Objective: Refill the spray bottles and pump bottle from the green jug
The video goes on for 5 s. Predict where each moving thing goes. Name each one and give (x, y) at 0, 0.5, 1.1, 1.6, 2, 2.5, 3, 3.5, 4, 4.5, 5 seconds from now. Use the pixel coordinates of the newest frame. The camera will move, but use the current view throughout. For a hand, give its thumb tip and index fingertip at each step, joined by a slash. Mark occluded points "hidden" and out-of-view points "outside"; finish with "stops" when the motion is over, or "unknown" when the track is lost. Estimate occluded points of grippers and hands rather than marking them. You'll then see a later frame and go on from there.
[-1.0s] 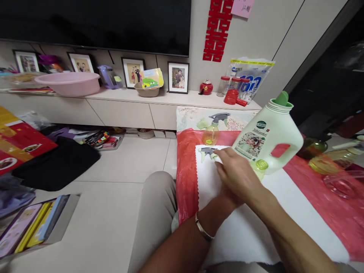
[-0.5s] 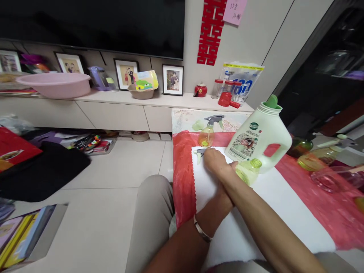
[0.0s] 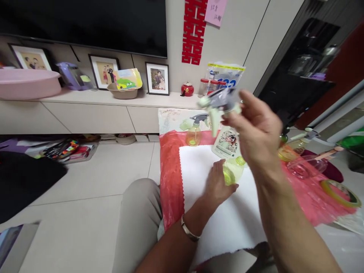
ribbed yellow-green spray bottle: (233, 171) (232, 172) (233, 175) (234, 175) (232, 175) (231, 176) (231, 177) (233, 176) (232, 176) (233, 177) (240, 183)
grey and green trigger spray head: (222, 101) (343, 135) (352, 147) (265, 154) (252, 158) (252, 160) (249, 162) (251, 159) (250, 158) (247, 158) (244, 159)
left hand: (237, 187)/(227, 161) (236, 186)/(226, 161) (238, 192)/(229, 164) (239, 192)/(229, 164) (237, 190)/(227, 163) (236, 191)/(226, 161) (237, 194)/(224, 161) (233, 192)/(231, 164) (231, 190)/(229, 163) (232, 190)/(230, 163) (232, 173)/(238, 159)
right hand: (228, 113)/(235, 92) (326, 140)/(309, 126) (312, 153)/(328, 136) (255, 162)/(252, 151) (243, 166)/(239, 157) (244, 168)/(239, 159) (248, 169)/(240, 161) (254, 167)/(245, 156) (252, 166)/(242, 157) (250, 166)/(240, 159) (247, 167)/(238, 160)

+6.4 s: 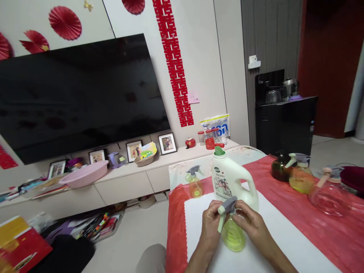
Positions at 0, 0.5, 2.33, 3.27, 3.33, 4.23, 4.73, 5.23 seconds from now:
ribbed yellow-green spray bottle: (233, 235) (231, 235) (223, 225) (224, 224) (223, 223) (229, 223) (231, 224) (227, 222)
grey and green trigger spray head: (228, 205) (222, 202) (208, 199) (211, 199) (209, 197) (221, 201) (223, 202) (220, 198)
left hand: (230, 212)/(229, 212) (226, 210)/(226, 206) (227, 215)/(230, 213) (234, 217)/(230, 210) (232, 217)/(231, 211) (236, 224)/(228, 210) (234, 222)/(229, 210) (230, 216)/(230, 207)

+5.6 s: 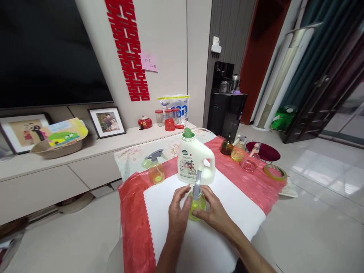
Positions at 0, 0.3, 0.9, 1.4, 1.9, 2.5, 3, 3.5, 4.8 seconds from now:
ribbed yellow-green spray bottle: (197, 206) (196, 205) (217, 190) (218, 194) (222, 192) (220, 155) (216, 147) (213, 149) (213, 149)
grey and green trigger spray head: (197, 184) (198, 181) (224, 168) (225, 174) (229, 170) (225, 140) (220, 136) (216, 137) (216, 137)
left hand: (190, 196)/(190, 188) (186, 195)/(187, 193) (190, 197)/(190, 193) (193, 200)/(192, 196) (194, 201)/(193, 198) (194, 201)/(193, 198) (195, 204)/(196, 199) (188, 197)/(187, 193) unknown
right hand: (193, 211)/(192, 188) (194, 218)/(194, 186) (210, 197)/(215, 176) (214, 203)/(219, 177) (219, 202)/(220, 179) (216, 154)/(224, 147) (214, 147)/(220, 146) (219, 170)/(224, 164) (226, 194)/(228, 187)

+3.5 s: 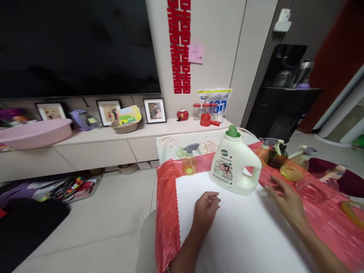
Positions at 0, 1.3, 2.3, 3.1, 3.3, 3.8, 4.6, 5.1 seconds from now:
translucent yellow spray bottle: (189, 165) hidden (209, 209) (207, 209) (207, 208) (207, 209) (201, 205) (207, 211)
grey and green trigger spray head: (192, 149) hidden (212, 191) (212, 190) (211, 189) (208, 188) (245, 154) (202, 190)
right hand: (265, 184)/(270, 177) (272, 217)/(272, 208) (203, 201)/(209, 193) (205, 200)/(210, 189) (205, 200)/(212, 187) (203, 201)/(210, 184) (241, 173)/(255, 145) (207, 187)/(211, 190)

